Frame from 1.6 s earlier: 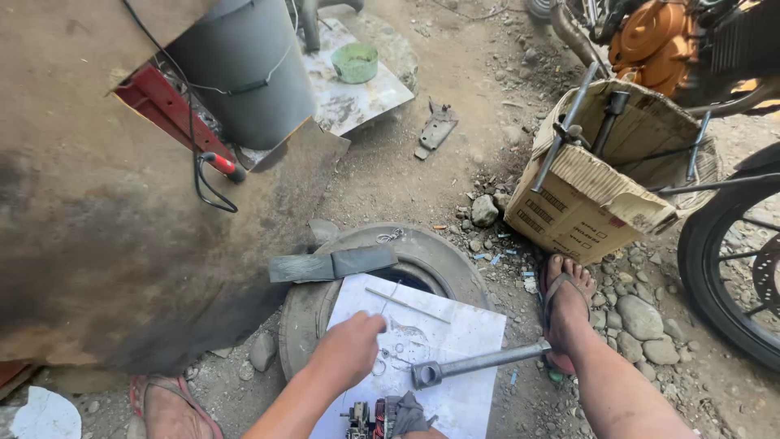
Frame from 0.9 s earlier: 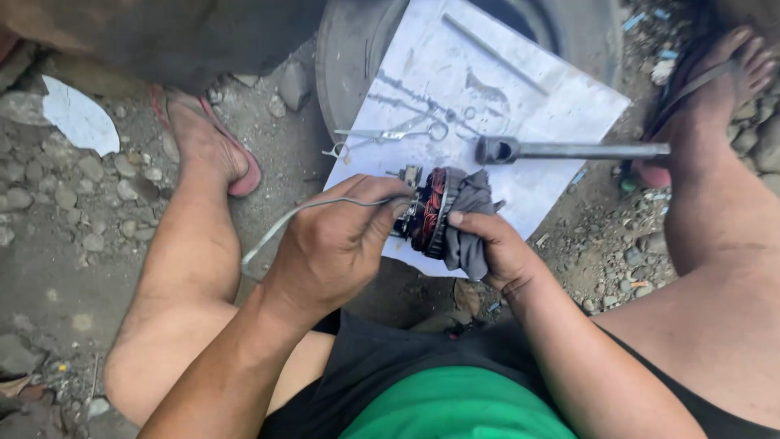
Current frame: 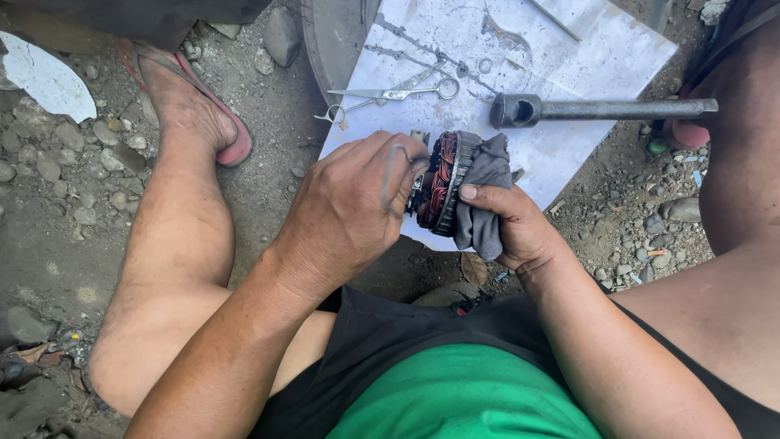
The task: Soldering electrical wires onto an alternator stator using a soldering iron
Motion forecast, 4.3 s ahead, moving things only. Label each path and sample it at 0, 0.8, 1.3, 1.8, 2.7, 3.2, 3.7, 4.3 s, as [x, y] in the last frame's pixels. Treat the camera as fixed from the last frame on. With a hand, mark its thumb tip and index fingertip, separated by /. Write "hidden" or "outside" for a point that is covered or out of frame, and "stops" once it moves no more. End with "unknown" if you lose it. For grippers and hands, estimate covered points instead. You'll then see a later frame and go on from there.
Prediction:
alternator stator with copper windings: [444, 183] [442, 182] [444, 181] [449, 173] [469, 149] stops
dark gray rag: [485, 195] [484, 193] [487, 190] [495, 178] [522, 159] stops
bent gray metal wire: [395, 151] [375, 113] [367, 141] [359, 113] [415, 67] [410, 63] [415, 41] [440, 52]
left hand: [411, 166]/[418, 160] [423, 172]/[432, 160] [422, 176]/[434, 165] [426, 161]/[435, 152] [455, 141]/[461, 128] [452, 137]/[463, 126] [456, 135]/[461, 126] [462, 136]/[462, 128]
right hand: [467, 193]/[460, 208] [467, 190]/[457, 200] [471, 188]/[467, 216] [479, 183]/[471, 194] [507, 148]/[499, 192] [506, 153]/[497, 193] [503, 153]/[499, 194] [504, 156]/[494, 184]

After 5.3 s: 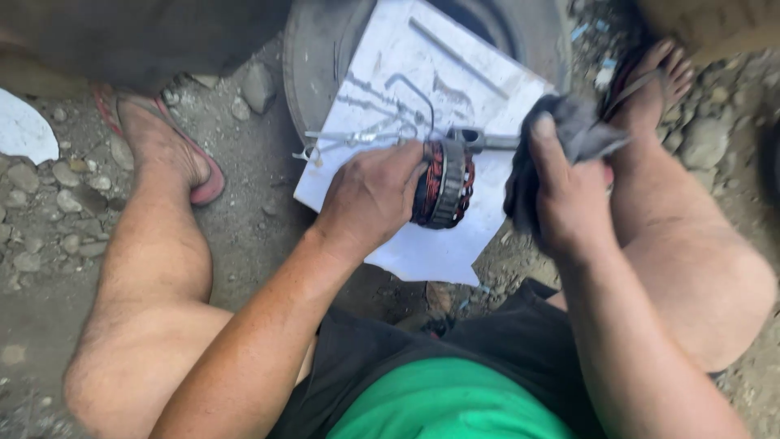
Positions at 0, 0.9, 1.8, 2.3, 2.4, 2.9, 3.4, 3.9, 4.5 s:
alternator stator with copper windings: [441, 184] [438, 206] [427, 199] stops
dark gray rag: [558, 140] [428, 125] [445, 135] [441, 136] [439, 135] [464, 125] [453, 124] [450, 111] [450, 108]
bent gray metal wire: [425, 100] [426, 86] [472, 93] [464, 88] [462, 86] [491, 71] [484, 78] [477, 60] [469, 59]
red soldering iron: hidden hidden hidden hidden hidden outside [273, 182] [324, 161] [335, 154]
left hand: [419, 167]/[413, 170] [415, 169]/[415, 182] outside unknown
right hand: [542, 120]/[541, 132] [411, 149]/[431, 157] [442, 156]/[466, 162] [440, 163]/[459, 170] [434, 164]/[447, 170] [464, 155]/[472, 161] [453, 162]/[480, 160] [455, 152]/[454, 139] [450, 145]/[457, 141]

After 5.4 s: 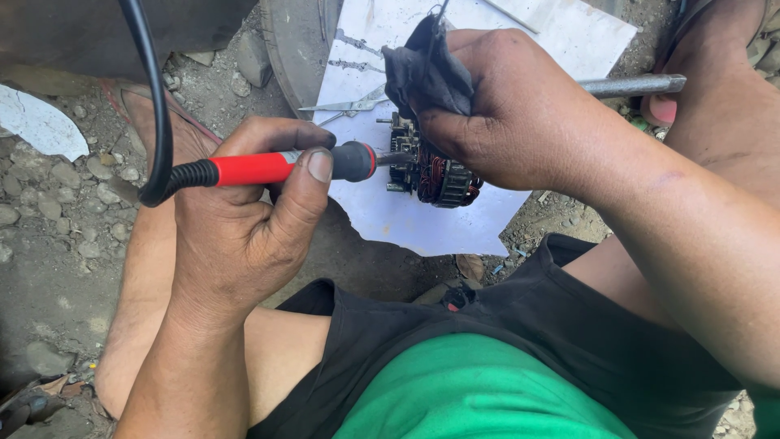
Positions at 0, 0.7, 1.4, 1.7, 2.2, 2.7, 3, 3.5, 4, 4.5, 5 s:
red soldering iron: [288, 166] [287, 169] [293, 174] [292, 180] [290, 182] [281, 181] [284, 168] [288, 169] [296, 179] [289, 183] [286, 177]
left hand: [318, 155]/[322, 144] [323, 160]/[322, 145] [329, 163]/[331, 151] [327, 175]/[333, 158] [323, 178]/[333, 155] [320, 169]/[323, 153] [317, 153]/[316, 145] [337, 155]/[319, 153] [344, 163]/[329, 163] [343, 169]/[326, 168] [338, 166]/[322, 163]
right hand: [430, 117]/[431, 111] [434, 116]/[426, 112] [433, 117]/[433, 111] [431, 111]/[428, 108] [433, 114]/[434, 109] [438, 114]/[451, 110] [439, 114]/[447, 106] [437, 114]/[447, 107] [439, 111]/[451, 107] [443, 110]/[453, 105] [443, 110]/[462, 109]

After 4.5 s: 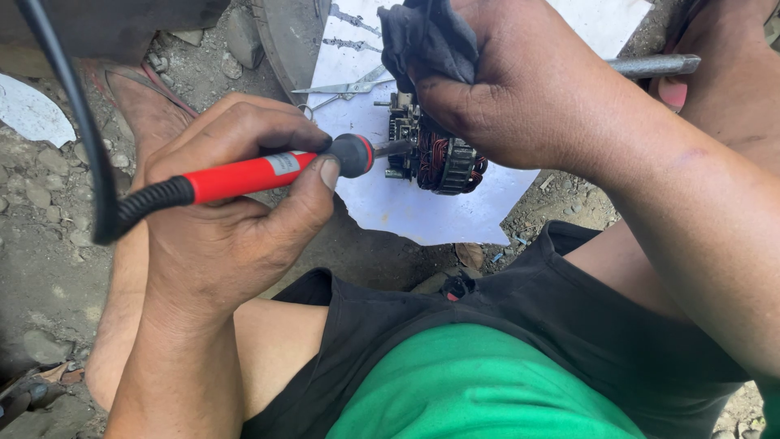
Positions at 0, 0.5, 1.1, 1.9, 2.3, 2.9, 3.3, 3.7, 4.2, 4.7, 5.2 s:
dark gray rag: [429, 41] [428, 42] [429, 43] [430, 46] [421, 16] [418, 46] [411, 51] [421, 39] [420, 37] [419, 34] [421, 29]
red soldering iron: [278, 169] [275, 163] [273, 159] [267, 165] [274, 138] [314, 141] [280, 166] [286, 162] [286, 164] [285, 172] [288, 180]
left hand: [337, 154]/[318, 153] [332, 151]/[314, 147] [326, 143]/[312, 142] [325, 148]/[310, 145] [308, 135]/[300, 124] [336, 145]/[329, 133] [318, 160]/[304, 149] [323, 158]/[314, 146] [329, 156]/[316, 146] [328, 165]/[322, 156] [330, 169]/[330, 161]
right hand: [445, 90]/[456, 85] [445, 91]/[466, 89] [445, 94]/[461, 91] [444, 97]/[461, 92] [428, 72]/[442, 66] [432, 92]/[444, 87] [422, 102]/[433, 103] [432, 91]/[429, 88] [433, 91]/[434, 85] [430, 89]/[434, 83] [434, 86]/[440, 80]

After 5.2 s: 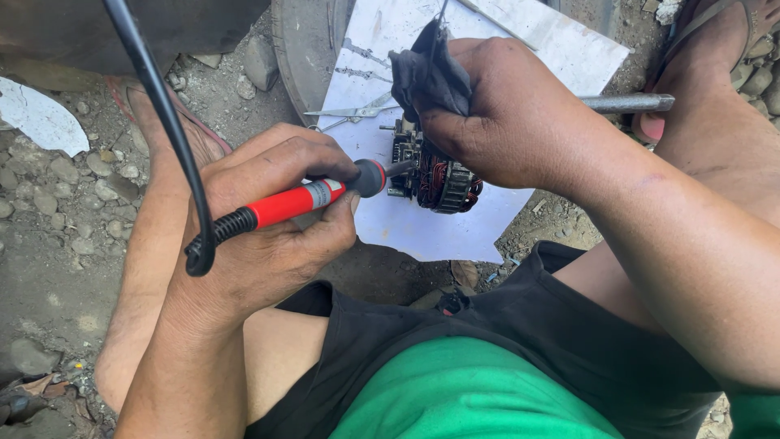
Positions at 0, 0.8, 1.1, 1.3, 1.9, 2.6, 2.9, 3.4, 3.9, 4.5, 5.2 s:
red soldering iron: [314, 195] [324, 195] [323, 198] [320, 195] [320, 184] [321, 196] [323, 196] [325, 198] [358, 141] [348, 130] [343, 127]
left hand: [350, 187]/[352, 180] [359, 191]/[363, 179] [354, 191]/[357, 178] [353, 188]/[358, 179] [365, 177]/[349, 181] [348, 195]/[363, 181] [348, 195]/[370, 181] [348, 195]/[369, 182] [398, 168]/[374, 144] [389, 147]/[368, 124] [386, 143]/[362, 123]
right hand: [439, 119]/[445, 114] [436, 114]/[442, 112] [432, 115]/[435, 113] [434, 118]/[438, 111] [431, 114]/[439, 115] [436, 116]/[462, 113] [439, 120]/[443, 113] [438, 122]/[448, 112] [440, 104]/[448, 110] [447, 107]/[451, 100] [443, 107]/[439, 101]

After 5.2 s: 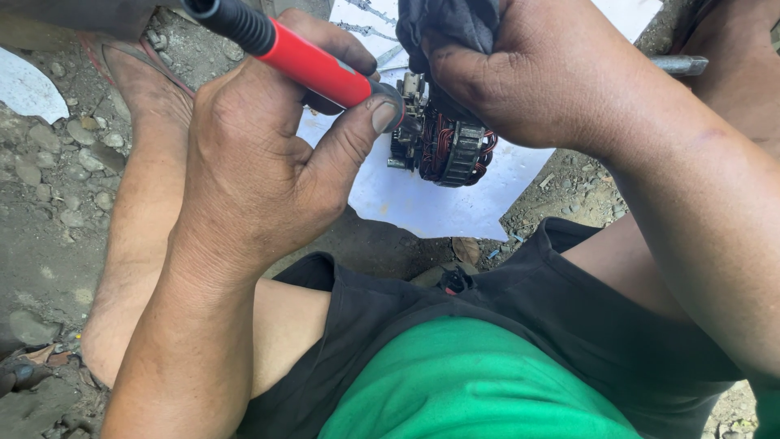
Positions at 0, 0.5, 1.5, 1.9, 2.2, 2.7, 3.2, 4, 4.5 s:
red soldering iron: [334, 78] [332, 78] [337, 66] [343, 64] [345, 66] [344, 66] [344, 65] [338, 70] [341, 73]
left hand: [386, 99]/[357, 73] [384, 96]/[355, 71] [392, 88]/[356, 66] [398, 84]/[354, 70] [399, 84]/[355, 70] [400, 86]/[356, 69] [396, 84]/[355, 71] [392, 83]/[355, 75] [389, 89]/[356, 77]
right hand: [453, 60]/[448, 53] [451, 56]/[437, 51] [450, 56]/[454, 50] [457, 60]/[468, 49] [453, 57]/[460, 48] [456, 58]/[470, 52] stops

